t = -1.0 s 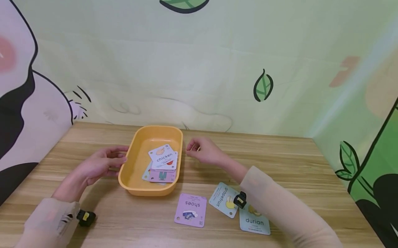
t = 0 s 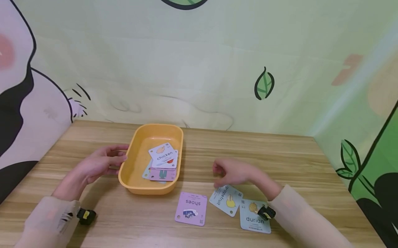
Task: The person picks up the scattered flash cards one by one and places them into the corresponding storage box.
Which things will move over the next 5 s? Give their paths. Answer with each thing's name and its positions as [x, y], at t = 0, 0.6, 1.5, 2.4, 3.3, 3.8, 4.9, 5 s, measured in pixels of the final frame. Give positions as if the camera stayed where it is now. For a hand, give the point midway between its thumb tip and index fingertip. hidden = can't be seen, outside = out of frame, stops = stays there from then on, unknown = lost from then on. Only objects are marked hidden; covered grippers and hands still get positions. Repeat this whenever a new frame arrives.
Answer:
light blue durian flash card: [255, 216] [255, 216] [251, 197] [246, 184] [252, 184] [255, 174] [227, 153] [223, 153]
light blue grapefruit flash card: [226, 199] [226, 199] [227, 196] [223, 190] stops
right hand: [212, 176] [236, 192] [239, 181] [236, 176] [242, 167] [247, 158] [229, 143] [226, 142]

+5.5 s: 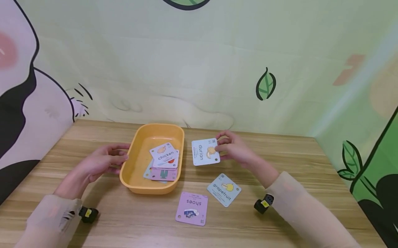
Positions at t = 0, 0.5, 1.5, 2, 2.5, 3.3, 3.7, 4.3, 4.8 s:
light blue durian flash card: [206, 152] [188, 155] [170, 163] [171, 163] [165, 167] stops
right hand: [211, 142] [195, 146] [181, 152] [179, 156] [179, 155] [210, 166] [218, 176] [221, 180] [221, 174]

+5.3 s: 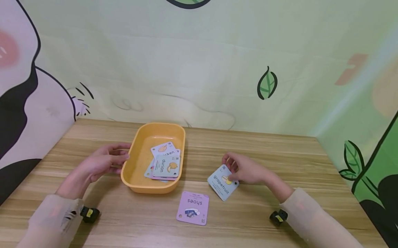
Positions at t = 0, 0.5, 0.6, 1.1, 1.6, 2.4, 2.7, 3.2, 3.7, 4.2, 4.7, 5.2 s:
light blue grapefruit flash card: [223, 183] [220, 180] [219, 178] [210, 165] [196, 152] [180, 148] [176, 154] [172, 156] [166, 163] stops
right hand: [222, 168] [221, 164] [220, 163] [215, 153] [204, 144] [189, 141] [184, 142] [180, 148] [181, 147] [189, 166] [191, 187] [190, 197]

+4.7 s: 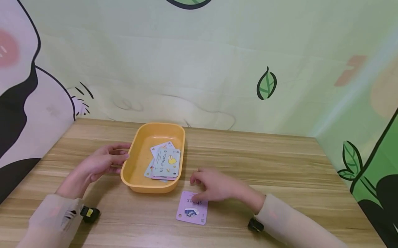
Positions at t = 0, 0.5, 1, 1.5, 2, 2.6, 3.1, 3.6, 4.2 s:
purple shoes flash card: [192, 208] [192, 208] [194, 207] [196, 207] [199, 204] [201, 193] [195, 170] [182, 160] [172, 163]
right hand: [190, 187] [190, 197] [192, 198] [195, 192] [196, 183] [200, 174] [198, 156] [188, 150] [179, 153]

